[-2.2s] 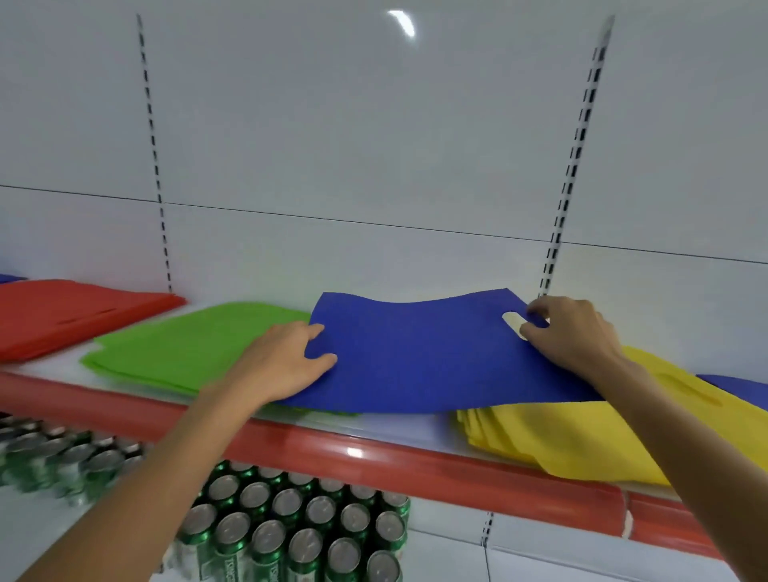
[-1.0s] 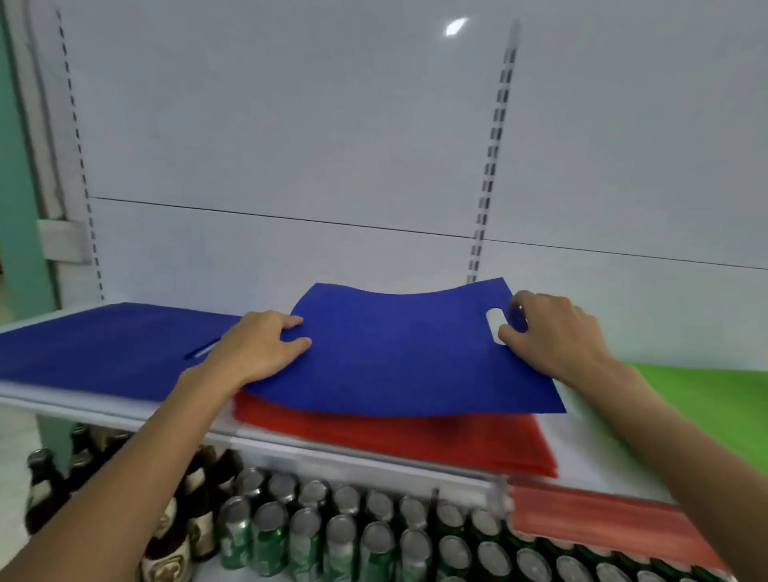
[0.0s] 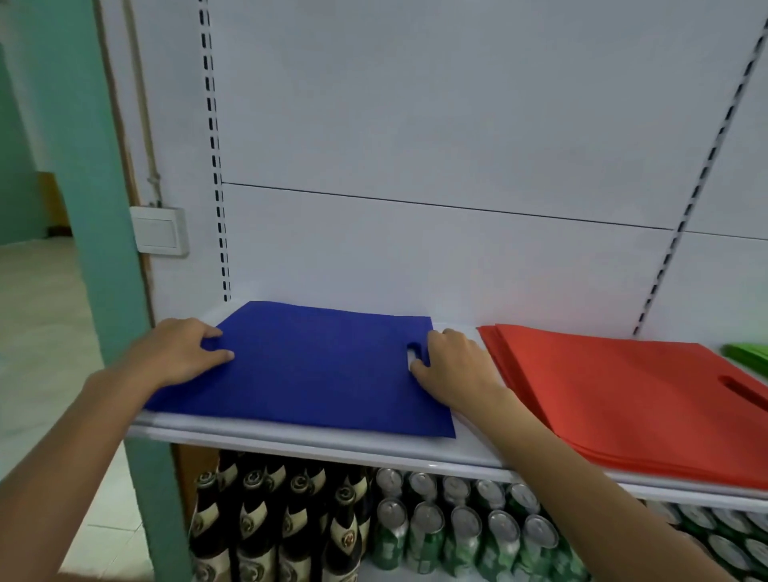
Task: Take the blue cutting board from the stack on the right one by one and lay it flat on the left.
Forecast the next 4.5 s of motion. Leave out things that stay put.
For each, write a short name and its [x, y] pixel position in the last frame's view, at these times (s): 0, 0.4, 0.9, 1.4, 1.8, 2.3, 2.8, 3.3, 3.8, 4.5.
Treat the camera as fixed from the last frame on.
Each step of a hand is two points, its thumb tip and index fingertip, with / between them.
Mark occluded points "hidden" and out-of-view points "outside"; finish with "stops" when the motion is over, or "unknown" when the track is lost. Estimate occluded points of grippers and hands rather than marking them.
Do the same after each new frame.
blue flat sheet with handle slot: [318, 366] [321, 342] stops
left hand: [232, 353]/[218, 330] [298, 329]/[285, 307] [752, 369]/[710, 334] outside outside outside outside outside outside outside
right hand: [418, 347]/[437, 361] [463, 309]/[476, 305] outside outside outside outside outside outside outside outside

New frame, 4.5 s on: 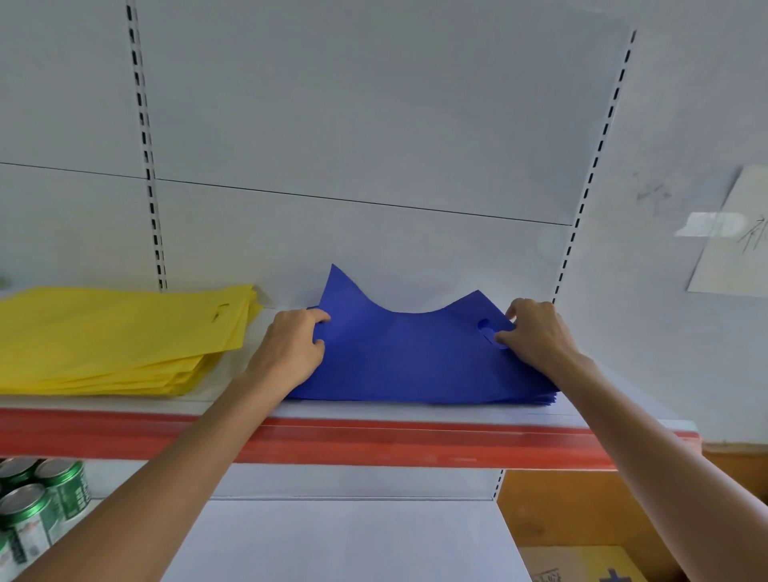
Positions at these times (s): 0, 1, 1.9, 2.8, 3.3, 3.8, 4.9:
blue flat sheet with handle slot: [414, 352] [299, 287] outside outside outside outside outside
left hand: [316, 335]/[323, 306] [177, 262]/[182, 241] outside outside outside outside outside
right hand: [507, 335]/[515, 323] [412, 264]/[415, 242] outside outside outside outside outside

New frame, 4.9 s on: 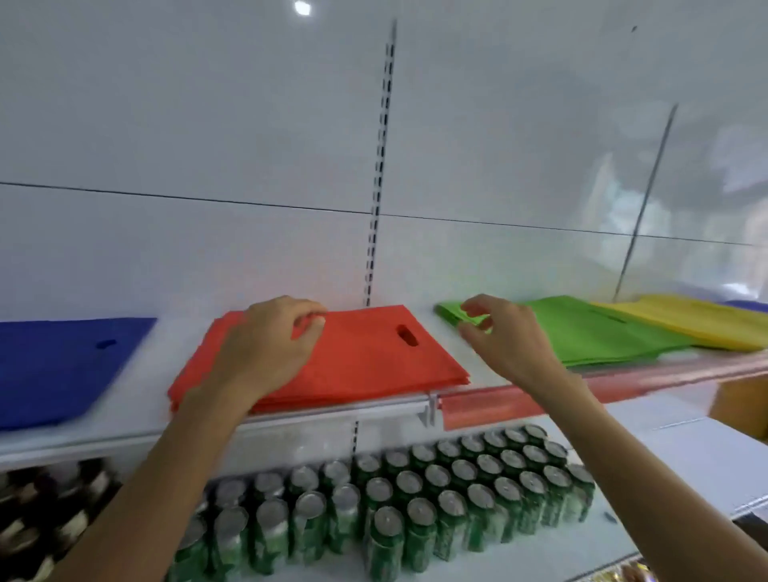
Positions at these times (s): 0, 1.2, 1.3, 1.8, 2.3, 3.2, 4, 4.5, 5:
blue flat sheet with handle slot: [749, 306] [749, 306] [749, 306] [749, 306] [742, 323] [719, 328] [679, 309] [576, 316] [468, 330]
left hand: [323, 319]/[330, 312] outside/[767, 290] outside outside outside/[753, 302] outside outside/[745, 272] [672, 298]/[643, 286] [515, 301]/[494, 286]
right hand: [460, 322]/[457, 306] outside outside outside outside outside outside [719, 275]/[707, 267] [611, 275]/[603, 269]

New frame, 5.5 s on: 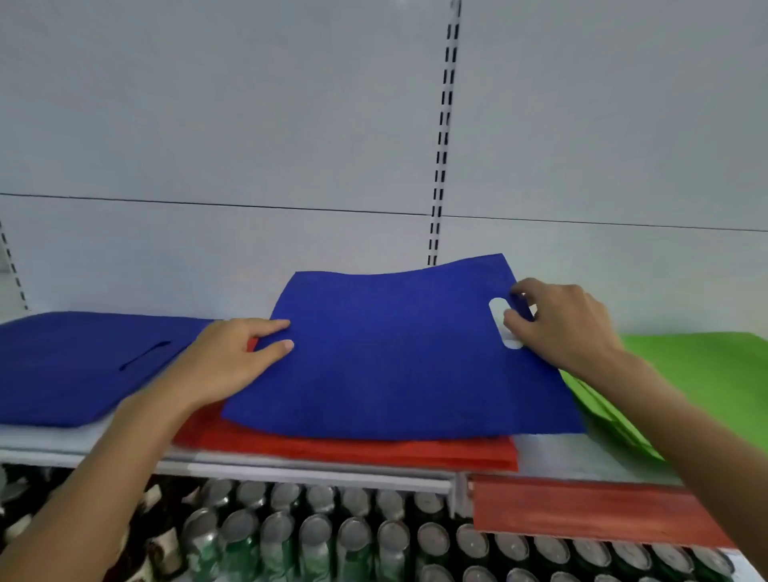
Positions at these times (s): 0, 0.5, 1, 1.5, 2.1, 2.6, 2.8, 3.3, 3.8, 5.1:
blue flat sheet with handle slot: [396, 354] [244, 348] [152, 362] [163, 372] [103, 331] stops
left hand: [292, 336]/[294, 311] [74, 315]/[93, 297] outside outside [122, 329]/[151, 308] [474, 365]/[462, 338] [656, 372]/[597, 345] outside outside outside
right hand: [508, 302]/[510, 288] [270, 283]/[297, 282] [133, 309]/[161, 303] [128, 332]/[158, 344] [298, 313]/[303, 299] [676, 350]/[666, 328] outside outside outside outside

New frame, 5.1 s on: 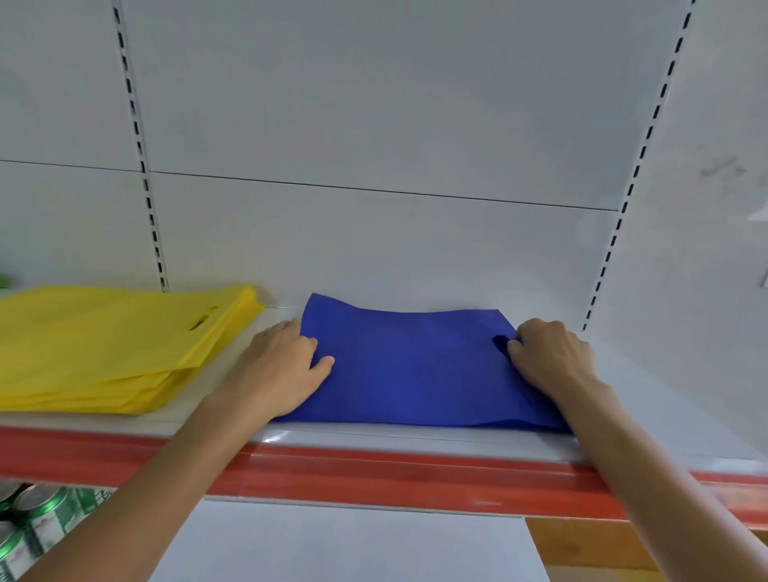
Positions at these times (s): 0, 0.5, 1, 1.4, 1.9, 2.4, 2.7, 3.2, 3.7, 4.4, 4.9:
blue flat sheet with handle slot: [414, 366] [415, 361] [366, 304] [195, 331] [39, 296] outside outside outside outside outside outside
left hand: [333, 345]/[313, 341] [334, 339]/[324, 311] [180, 267]/[181, 229] outside outside outside outside outside outside outside outside
right hand: [518, 338]/[527, 351] [511, 326]/[521, 320] [453, 260]/[455, 242] [130, 265]/[167, 256] outside outside outside outside outside outside outside

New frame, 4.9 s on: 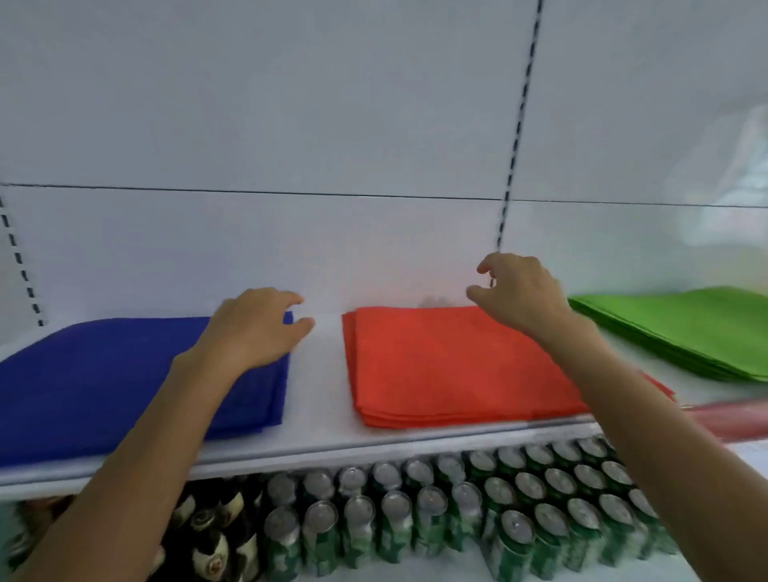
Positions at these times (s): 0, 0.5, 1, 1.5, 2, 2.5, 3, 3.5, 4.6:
left hand: [314, 314]/[306, 291] [633, 310]/[599, 291] outside outside outside outside outside outside outside
right hand: [471, 282]/[476, 259] [766, 298]/[755, 274] outside outside outside outside outside outside outside

